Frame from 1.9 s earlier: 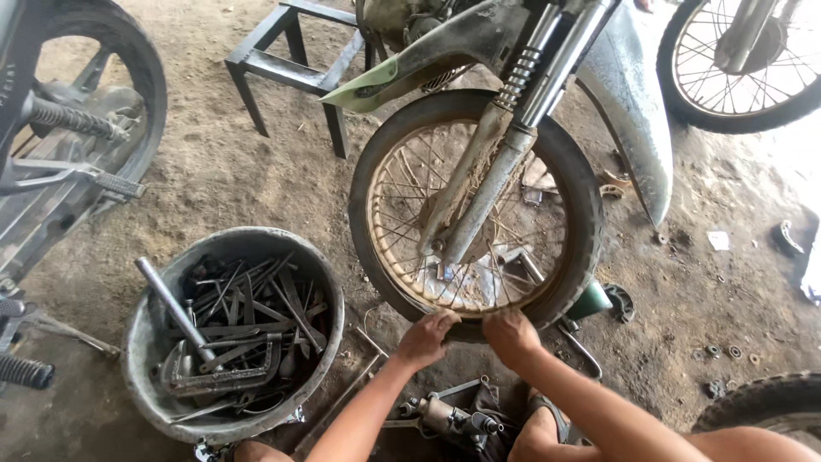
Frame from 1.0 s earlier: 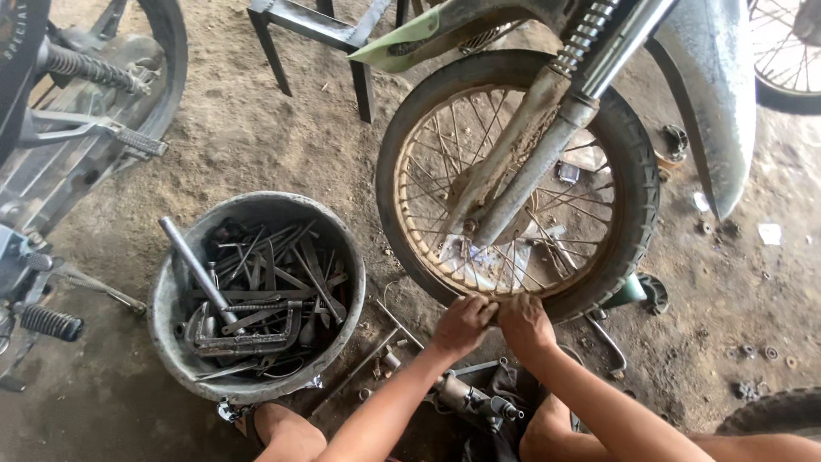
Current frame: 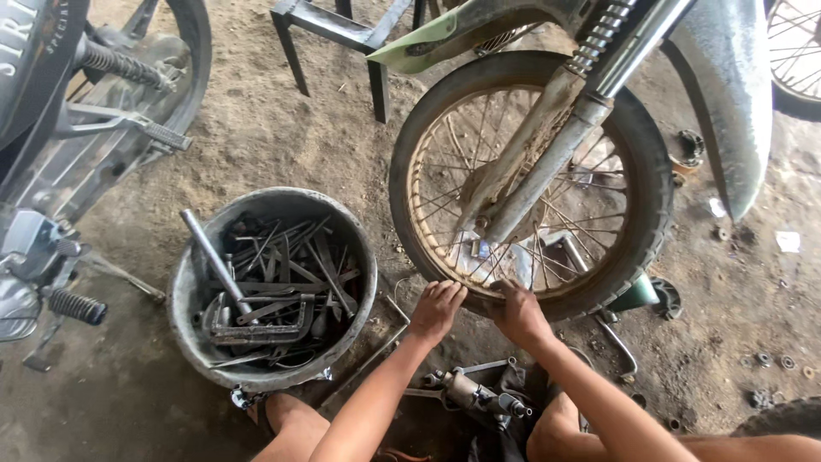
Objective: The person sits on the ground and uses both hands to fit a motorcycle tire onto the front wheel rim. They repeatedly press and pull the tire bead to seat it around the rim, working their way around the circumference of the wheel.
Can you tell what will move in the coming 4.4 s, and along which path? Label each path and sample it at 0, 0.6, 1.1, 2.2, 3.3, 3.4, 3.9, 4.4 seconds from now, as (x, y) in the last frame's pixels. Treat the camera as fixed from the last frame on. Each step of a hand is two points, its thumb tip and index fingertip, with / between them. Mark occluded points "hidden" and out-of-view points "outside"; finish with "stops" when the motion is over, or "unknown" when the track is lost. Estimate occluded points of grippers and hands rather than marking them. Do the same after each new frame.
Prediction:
left hand: (453, 304)/(464, 291) (493, 305)/(489, 297) (449, 250)/(434, 255) (438, 259)/(429, 259) (424, 269)/(436, 255) (429, 264)/(438, 258) (463, 290)/(468, 282) (488, 306)/(491, 293)
right hand: (490, 311)/(492, 291) (484, 305)/(486, 295) (467, 295)/(464, 278) (468, 287)/(463, 277) (455, 296)/(455, 278) (452, 299)/(454, 280) (477, 304)/(480, 303) (502, 306)/(502, 308)

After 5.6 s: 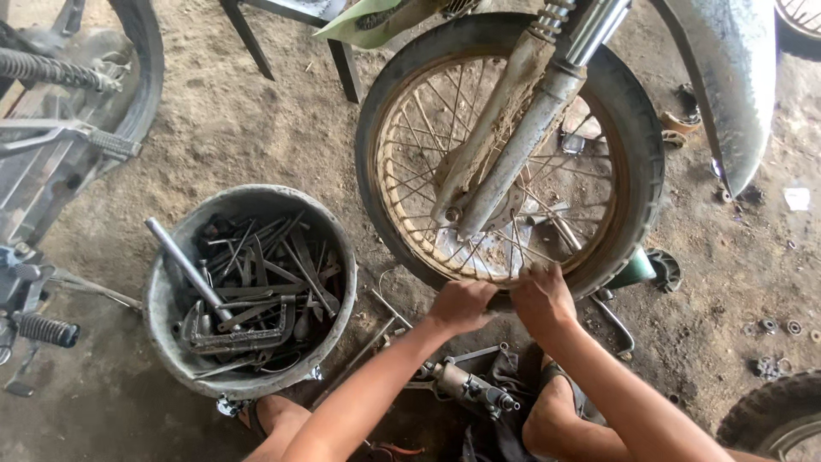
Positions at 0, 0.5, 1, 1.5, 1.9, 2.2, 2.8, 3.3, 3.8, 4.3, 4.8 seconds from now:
left hand: (496, 309)/(489, 300) (482, 306)/(486, 299) (501, 317)/(501, 294) (569, 304)/(580, 282) (382, 263)/(377, 257) (352, 226)/(370, 224) (348, 183)/(375, 199) (362, 184)/(363, 186) (383, 238)/(403, 241) (381, 232)/(401, 239) (365, 214)/(384, 229)
right hand: (524, 300)/(524, 298) (543, 302)/(544, 309) (548, 318)/(557, 308) (525, 371)/(561, 342) (471, 325)/(480, 323) (419, 274)/(418, 262) (394, 206)/(401, 216) (382, 207)/(397, 208) (372, 210)/(399, 205) (367, 192)/(389, 187) (367, 162)/(385, 156)

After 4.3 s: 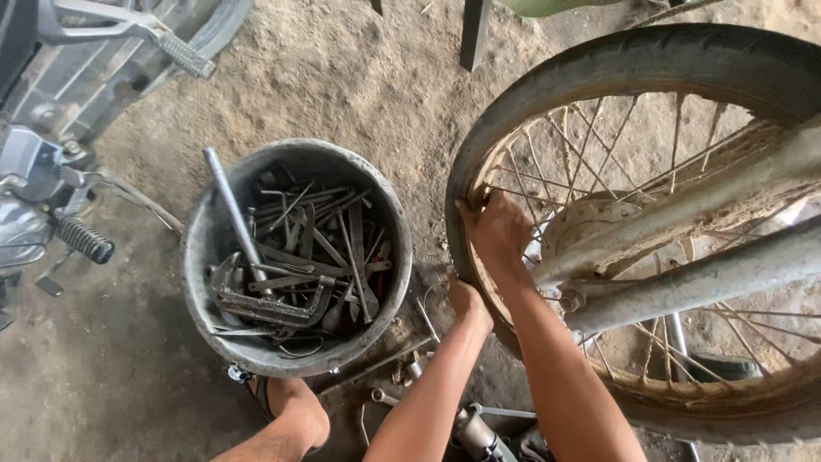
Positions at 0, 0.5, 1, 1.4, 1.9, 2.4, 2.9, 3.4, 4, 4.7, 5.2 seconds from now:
spoked motorcycle front wheel with tire: (661, 234) (651, 230) (660, 228) (636, 222) (665, 232) (678, 243) (681, 239) (686, 236) stops
L-shaped metal wrench / tire lever: (692, 449) (692, 449) (692, 449) (682, 435) hidden hidden hidden hidden hidden hidden hidden
left hand: (458, 255)/(475, 265) (448, 233)/(461, 248) (437, 243)/(437, 250) (464, 274)/(462, 278) (465, 276)/(473, 284) (453, 275)/(468, 275) (514, 320)/(454, 301) (501, 295)/(499, 298) (537, 338)/(504, 327) (526, 337)/(516, 325) (490, 293)/(493, 292)
right hand: (458, 207)/(486, 208) (472, 171)/(498, 173) (459, 359)/(467, 357) (668, 458)/(666, 450) (622, 445)/(616, 432) (517, 323)/(511, 312) (530, 323)/(530, 326) (537, 329)/(535, 329) (534, 325)/(532, 334) (525, 325)/(522, 332) (528, 344)/(537, 348)

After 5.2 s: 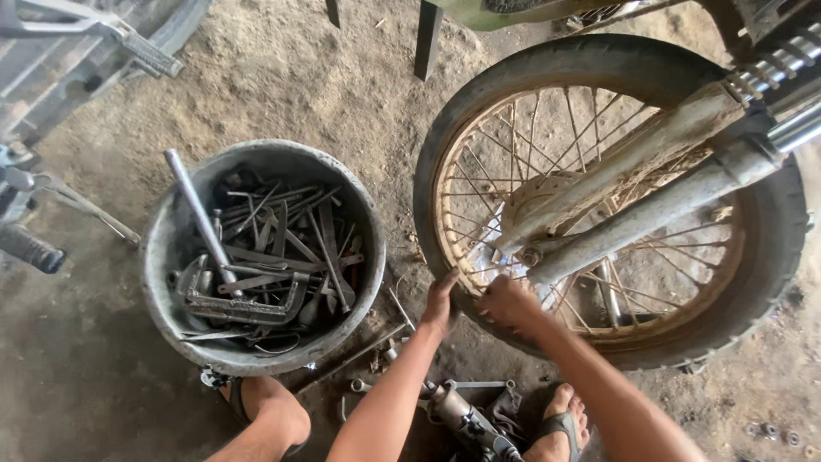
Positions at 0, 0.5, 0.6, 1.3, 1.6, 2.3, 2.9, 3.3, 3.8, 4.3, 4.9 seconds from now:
L-shaped metal wrench / tire lever: hidden (460, 323) (456, 325) hidden hidden hidden (489, 325) (474, 342) hidden hidden hidden
left hand: (460, 266)/(460, 269) (456, 268)/(462, 274) (452, 268)/(461, 266) (465, 305)/(489, 303) (467, 304)/(493, 303) (490, 306)/(489, 302) (477, 310)/(475, 293) (461, 268)/(463, 278) (430, 261)/(436, 259) (441, 266)/(449, 262) (460, 269)/(462, 270)
right hand: (494, 312)/(501, 315) (465, 335)/(474, 321) (463, 348)/(466, 336) (529, 318)/(532, 325) (531, 314)/(532, 321) (499, 334)/(516, 334) (500, 350)/(498, 323) (480, 355)/(486, 352) (485, 293)/(477, 286) (491, 293)/(485, 296) (478, 282)/(485, 289)

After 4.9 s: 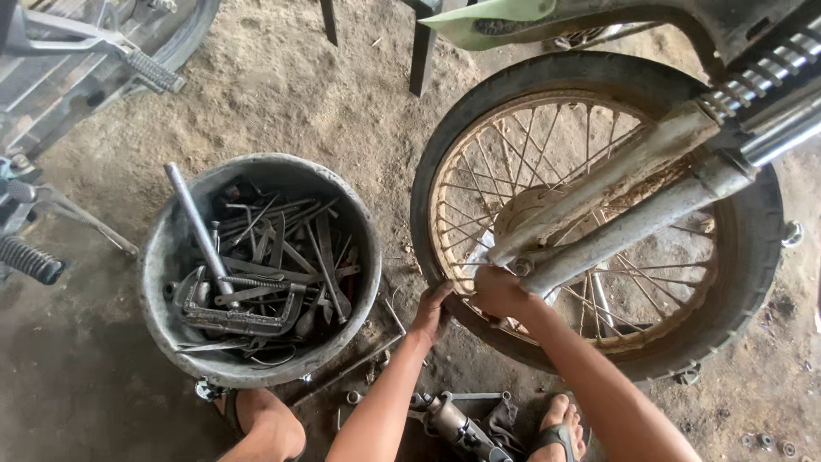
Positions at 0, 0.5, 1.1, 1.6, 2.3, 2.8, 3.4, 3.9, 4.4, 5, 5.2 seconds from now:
L-shaped metal wrench / tire lever: hidden (459, 321) (467, 325) (457, 384) hidden hidden hidden (446, 301) (443, 300) hidden hidden
left hand: (454, 282)/(456, 283) (456, 289)/(458, 308) (483, 321)/(468, 301) (408, 301)/(412, 304) (474, 324)/(471, 316) (450, 295)/(450, 289) (417, 251)/(437, 264) (418, 243)/(438, 260) (426, 237)/(439, 259) (406, 273)/(421, 275) (419, 274)/(440, 278)
right hand: (472, 295)/(479, 302) (451, 344)/(463, 333) (480, 346)/(478, 327) (471, 414)/(477, 406) (514, 326)/(509, 325) (485, 303)/(469, 300) (461, 302)/(476, 307) (440, 321)/(451, 318) (442, 325)/(452, 308) (492, 311)/(491, 312) (497, 311)/(492, 317)

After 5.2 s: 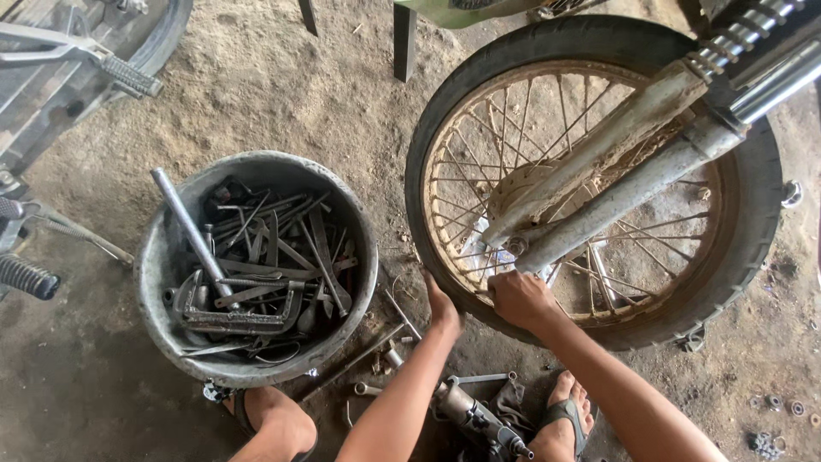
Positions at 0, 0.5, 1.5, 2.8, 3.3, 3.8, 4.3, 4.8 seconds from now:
left hand: (416, 262)/(439, 264) (419, 252)/(441, 258) (413, 239)/(432, 262) (430, 269)/(450, 278) (423, 264)/(452, 271) (405, 252)/(419, 262) (429, 262)/(442, 267) (411, 250)/(429, 258)
right hand: (498, 293)/(494, 299) (483, 293)/(482, 299) (490, 353)/(470, 323) (492, 317)/(502, 314) (481, 354)/(479, 325) (485, 313)/(486, 305) (503, 298)/(507, 304) (479, 287)/(482, 286)

